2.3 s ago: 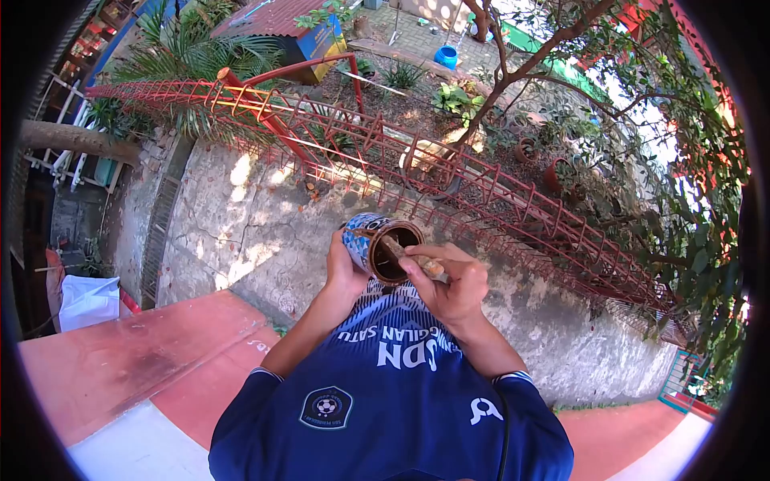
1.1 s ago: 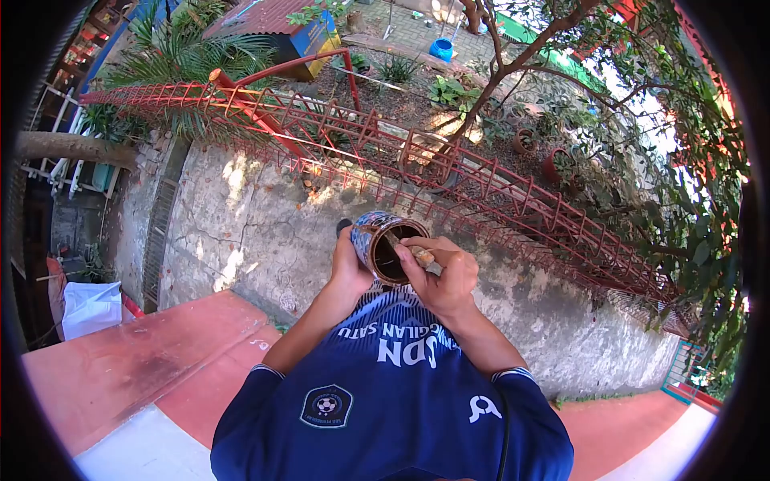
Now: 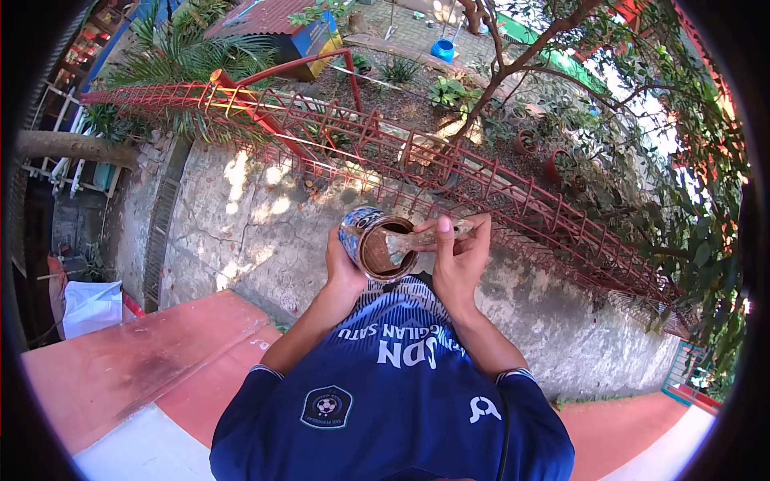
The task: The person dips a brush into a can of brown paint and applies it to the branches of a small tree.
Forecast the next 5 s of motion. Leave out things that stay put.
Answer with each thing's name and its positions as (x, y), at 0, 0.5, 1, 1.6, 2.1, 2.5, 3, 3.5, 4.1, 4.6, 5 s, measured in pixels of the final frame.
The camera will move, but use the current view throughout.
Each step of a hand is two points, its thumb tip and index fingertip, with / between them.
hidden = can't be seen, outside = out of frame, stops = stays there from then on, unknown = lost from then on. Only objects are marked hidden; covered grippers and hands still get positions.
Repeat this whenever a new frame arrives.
blue patterned paint can: (377, 244) (378, 241) (377, 232) (375, 227) (375, 229) (375, 231) (375, 233) (372, 227) (375, 232) (386, 221) (383, 224)
wooden-handled paintbrush: (413, 242) (411, 256) (401, 248) (388, 247) (388, 249) (390, 251) (405, 236) (425, 243) (439, 231) (481, 207) (491, 161)
left hand: (342, 226)/(370, 215) (343, 225)/(370, 216) (338, 222)/(367, 210) (339, 223)/(369, 212) (337, 226)/(368, 214) (335, 227)/(368, 216) (339, 231)/(367, 217) (343, 223)/(367, 209) (348, 222)/(374, 208) (350, 213)/(378, 200) (349, 214)/(374, 201)
right hand: (441, 219)/(460, 223) (415, 255)/(448, 248) (391, 276)/(431, 282) (404, 277)/(415, 284) (407, 282)/(391, 256) (409, 279)/(393, 257) (412, 242)/(437, 249) (446, 254)/(477, 257) (469, 228)/(465, 223) (511, 215)/(507, 211) (514, 166)/(512, 167)

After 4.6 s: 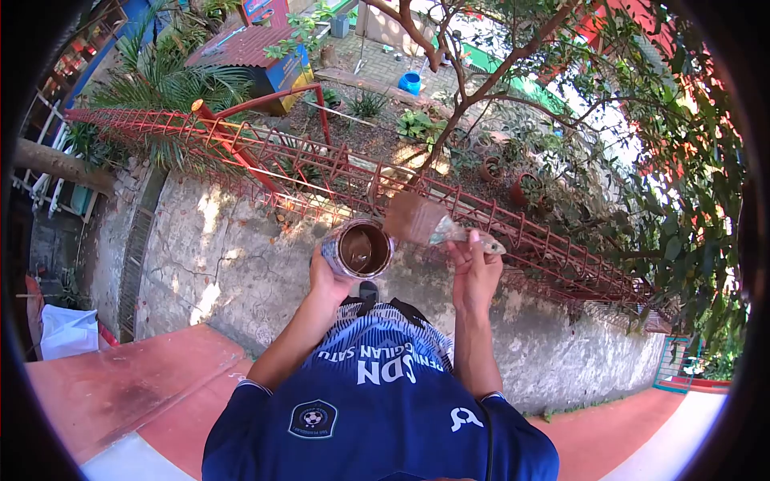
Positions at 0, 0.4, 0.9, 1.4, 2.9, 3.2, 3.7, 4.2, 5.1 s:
blue patterned paint can: (357, 249) (354, 252) (348, 255) (352, 252) (341, 247) (339, 242) (337, 243) (338, 240) (343, 235)
wooden-handled paintbrush: (445, 228) (454, 187) (461, 186) (467, 189) (462, 204) (430, 201) (427, 200) (450, 188) (447, 201)
left hand: (323, 242)/(349, 229) (322, 243)/(345, 230) (318, 251)/(340, 238) (314, 248)/(340, 236) (306, 245)/(331, 230) (302, 236)/(328, 225) (301, 237)/(327, 225) (303, 232)/(330, 221) (305, 228)/(332, 218)
right hand: (474, 234)/(470, 230) (475, 189)/(474, 190) (479, 188)/(480, 190) (480, 187)/(480, 190) (474, 202)/(475, 204) (448, 196)/(450, 200) (444, 200)/(448, 202) (461, 184)/(464, 188) (461, 191)/(466, 197)

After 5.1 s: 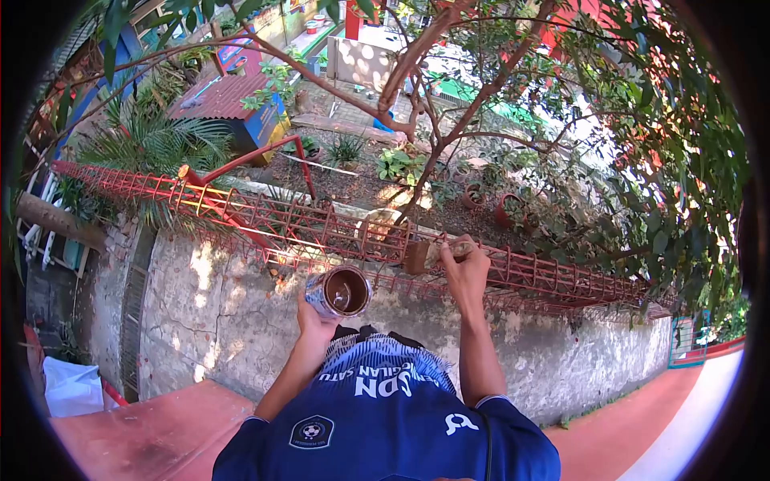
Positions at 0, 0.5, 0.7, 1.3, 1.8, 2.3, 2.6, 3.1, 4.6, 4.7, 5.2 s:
blue patterned paint can: (339, 292) (336, 293) (337, 293) (338, 294) (345, 297) (351, 294) (349, 297) (357, 303) (329, 332) (330, 333) (324, 338)
wooden-handled paintbrush: (434, 253) (450, 242) (451, 250) (455, 258) (461, 237) (471, 215) (463, 254) (478, 232) (467, 263) (450, 268) (472, 268)
left hand: (302, 289)/(327, 277) (313, 285)/(331, 275) (314, 286)/(333, 276) (314, 288)/(333, 275) (317, 292)/(336, 278) (321, 288)/(340, 276) (317, 290)/(339, 278) (323, 297)/(347, 285) (293, 313)/(316, 308) (294, 313)/(317, 310) (288, 317)/(311, 314)
right hand: (446, 241)/(452, 246) (458, 236)/(463, 242) (459, 241)/(463, 248) (461, 249)/(467, 254) (468, 232)/(475, 237) (476, 212)/(482, 217) (470, 248)/(477, 251) (488, 224)/(493, 231) (469, 258)/(478, 262) (451, 263)/(460, 265) (475, 265)/(480, 269)

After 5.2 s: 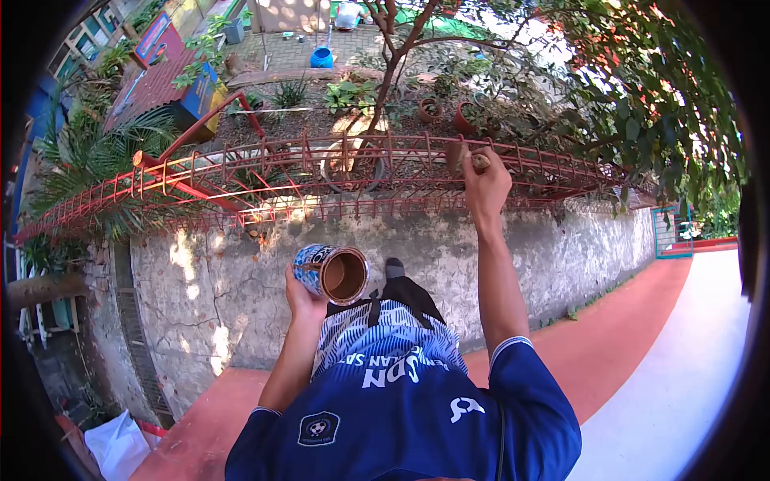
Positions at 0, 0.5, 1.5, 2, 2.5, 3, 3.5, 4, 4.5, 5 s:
blue patterned paint can: (331, 273) (348, 260) (390, 262) (396, 258) (403, 254) (400, 247) (412, 245) (413, 257) (415, 243) (412, 247)
wooden-handled paintbrush: (466, 158) (439, 180) (456, 123) (466, 151) (475, 155) (476, 125) (485, 144) (479, 127) (487, 168) (476, 126)
left hand: (289, 263)/(311, 252) (305, 258)/(325, 244) (345, 260)/(364, 246) unknown
right hand: (469, 154)/(474, 158) (445, 173)/(452, 176) (460, 116)/(465, 118) (472, 145)/(478, 147) (480, 150)/(484, 151) (482, 122)/(487, 125) (492, 137)/(496, 141) (485, 122)/(489, 128) (494, 163)/(497, 166) (484, 111)/(489, 116)

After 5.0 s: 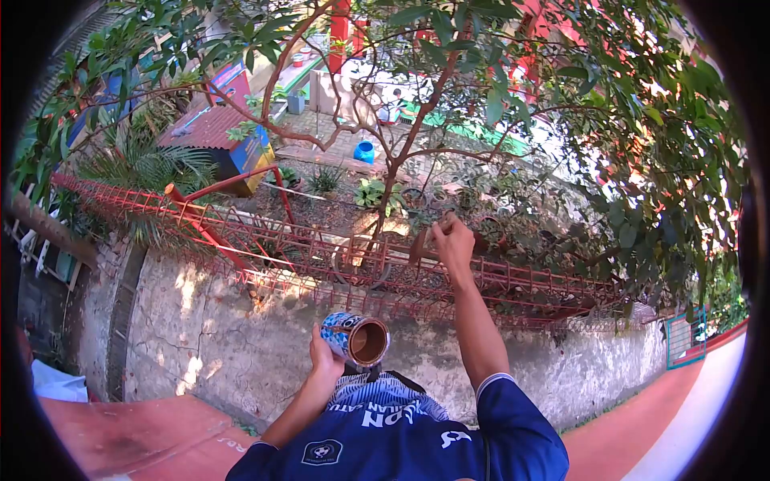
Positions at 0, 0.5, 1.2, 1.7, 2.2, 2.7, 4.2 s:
blue patterned paint can: (355, 338) (351, 335) (361, 332) (356, 333) (351, 331) (355, 328) (366, 327)
wooden-handled paintbrush: (428, 237) (420, 268) (442, 284) (441, 287) (446, 243) (454, 229) (429, 281)
left hand: (314, 324)/(335, 319) (308, 324)/(330, 317) (324, 316)/(346, 313) (316, 319)/(336, 314) (314, 317)/(334, 313) (318, 314)/(339, 309) (327, 309)/(348, 305)
right hand: (437, 223)/(445, 228) (423, 264)/(430, 260) (450, 301)/(447, 286) (444, 287)/(449, 282) (462, 237)/(460, 241) (466, 223)/(469, 231) (438, 273)/(441, 278)

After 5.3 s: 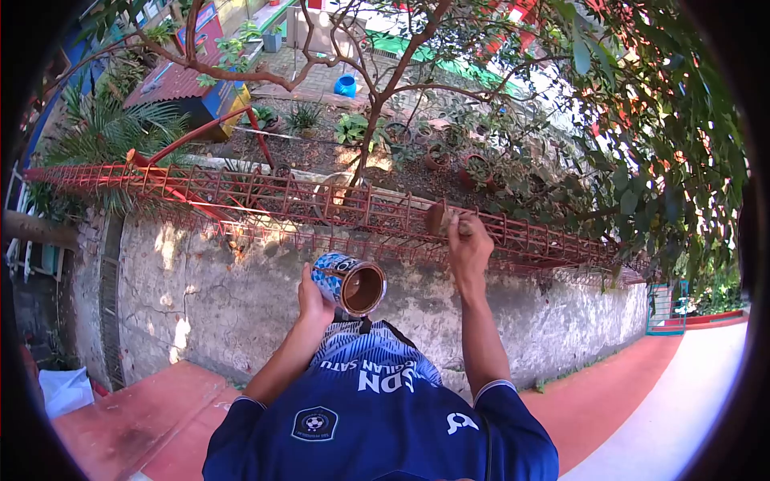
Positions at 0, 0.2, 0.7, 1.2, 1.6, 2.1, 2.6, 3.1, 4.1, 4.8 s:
wooden-handled paintbrush: (448, 221) (446, 196) (435, 214) (434, 193) (438, 224) (444, 202) (452, 214) (445, 208) (458, 190) (453, 243)
right hand: (455, 217)/(458, 219) (459, 191)/(460, 196) (445, 197)/(451, 207) (442, 184)/(448, 193) (445, 213)/(451, 220) (453, 193)/(457, 201) (461, 205)/(467, 211) (456, 199)/(461, 208) (468, 176)/(473, 185) (459, 244)/(463, 248)

